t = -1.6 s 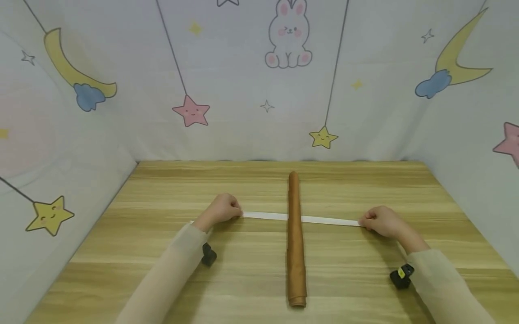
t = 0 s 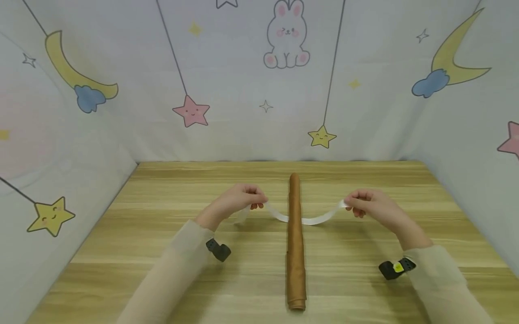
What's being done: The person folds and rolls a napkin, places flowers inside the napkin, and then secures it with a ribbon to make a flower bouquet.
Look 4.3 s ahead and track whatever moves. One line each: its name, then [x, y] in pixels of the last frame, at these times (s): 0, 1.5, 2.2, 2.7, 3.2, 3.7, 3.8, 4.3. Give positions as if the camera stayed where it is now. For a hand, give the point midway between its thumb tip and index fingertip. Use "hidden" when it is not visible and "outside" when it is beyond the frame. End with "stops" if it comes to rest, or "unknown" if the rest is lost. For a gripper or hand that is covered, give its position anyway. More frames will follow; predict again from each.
white ribbon: [305, 221] [305, 211] [305, 210] [300, 202] [300, 199] [300, 199] [300, 199] [298, 203]
left hand: [262, 201] [297, 195] [299, 196] [294, 196] stops
right hand: [339, 202] [300, 190] [297, 191] [295, 193] [293, 200] [291, 202] [292, 202] [295, 199]

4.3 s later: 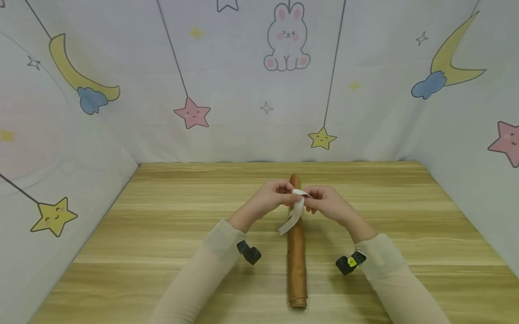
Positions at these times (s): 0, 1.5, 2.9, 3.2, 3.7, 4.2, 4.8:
left hand: [293, 197] [291, 202] [294, 205] [293, 205] [296, 208] [295, 209] [295, 212]

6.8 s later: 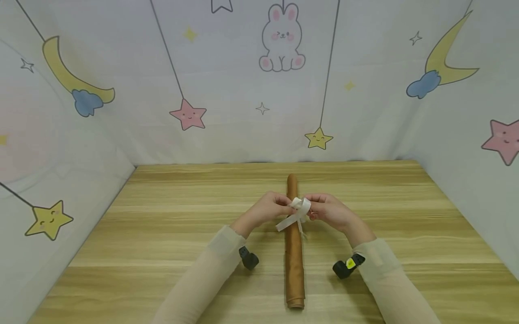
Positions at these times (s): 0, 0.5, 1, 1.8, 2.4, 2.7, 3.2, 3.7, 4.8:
left hand: [291, 210] [290, 206] [290, 204] [291, 201] [290, 202] [289, 204] [285, 204] [280, 205] [257, 205]
right hand: [297, 204] [298, 205] [299, 206] [299, 207] [298, 208] [299, 208] [301, 210] [304, 210] [316, 212]

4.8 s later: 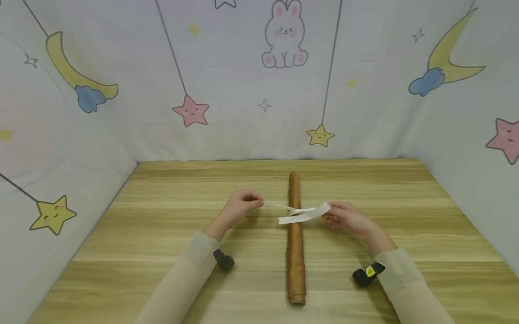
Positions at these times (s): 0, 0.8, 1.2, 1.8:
left hand: [259, 201] [252, 202] [248, 203] unknown

